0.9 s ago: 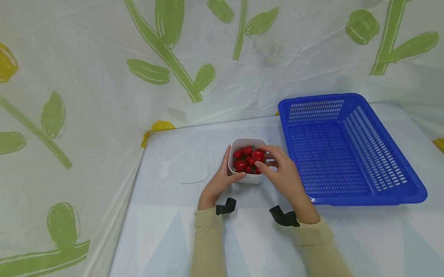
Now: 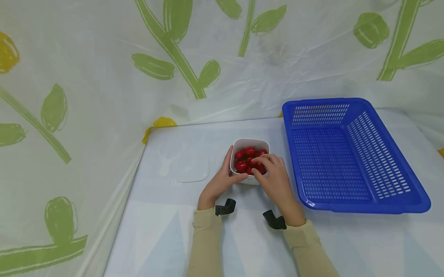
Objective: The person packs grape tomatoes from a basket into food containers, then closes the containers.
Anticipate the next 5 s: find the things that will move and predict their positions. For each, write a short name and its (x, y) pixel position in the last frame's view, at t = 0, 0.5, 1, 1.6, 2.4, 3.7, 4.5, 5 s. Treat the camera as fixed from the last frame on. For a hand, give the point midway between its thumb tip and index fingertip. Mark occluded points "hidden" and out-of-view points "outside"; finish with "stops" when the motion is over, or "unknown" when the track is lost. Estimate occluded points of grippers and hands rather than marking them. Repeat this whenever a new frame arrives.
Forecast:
translucent square plastic lid: (193, 164) (193, 164) (193, 164) (193, 164) (194, 165) (232, 157) (248, 156) (249, 158)
left hand: (238, 160) (237, 159) (212, 153) (177, 161) (175, 167) (219, 151) (232, 149) (236, 150)
right hand: (252, 166) (251, 165) (231, 169) (208, 176) (207, 176) (253, 153) (257, 155) (257, 153)

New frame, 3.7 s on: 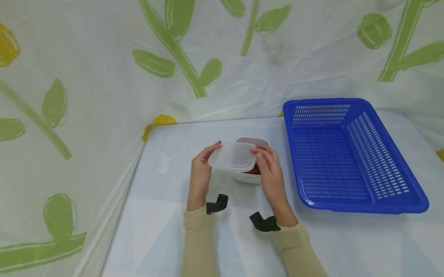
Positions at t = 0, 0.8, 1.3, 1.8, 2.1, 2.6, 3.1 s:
translucent square plastic lid: (232, 156) (249, 156) (249, 157) (250, 157) (252, 157) (252, 157) (249, 156)
left hand: (219, 151) (232, 148) (237, 150) stops
right hand: (254, 153) (257, 155) (258, 153) (261, 149) (265, 149) (263, 151) (259, 149)

